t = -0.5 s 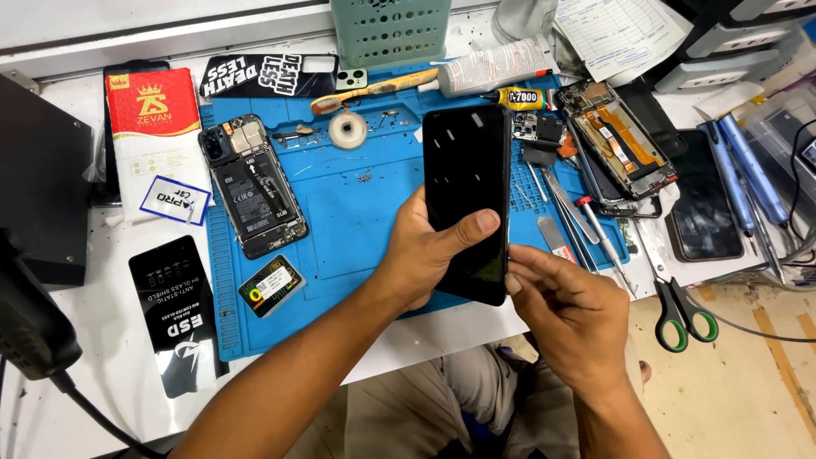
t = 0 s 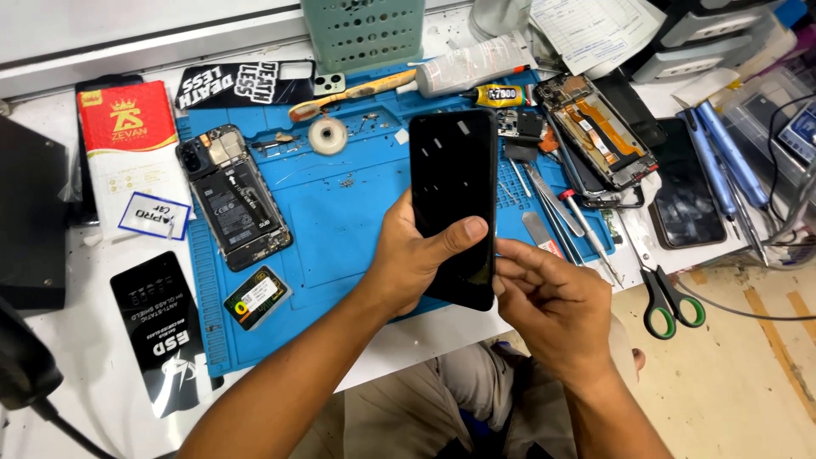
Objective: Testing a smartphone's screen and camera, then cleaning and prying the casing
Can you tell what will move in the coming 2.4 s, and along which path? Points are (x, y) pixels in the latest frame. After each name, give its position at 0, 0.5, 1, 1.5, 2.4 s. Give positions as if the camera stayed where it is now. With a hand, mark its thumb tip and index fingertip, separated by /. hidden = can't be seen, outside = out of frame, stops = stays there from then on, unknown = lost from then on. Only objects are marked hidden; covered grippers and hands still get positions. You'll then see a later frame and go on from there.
black smartphone: (454, 208) (470, 225) (485, 243) (489, 256) (478, 287)
left hand: (480, 222)/(463, 194) (498, 249)/(483, 207) (505, 270)/(497, 225) (501, 288)/(503, 233) (479, 334)/(473, 289)
right hand: (495, 281)/(499, 240) (517, 257)/(523, 209) (540, 230)/(560, 160) (562, 218)/(569, 169) (574, 274)/(562, 239)

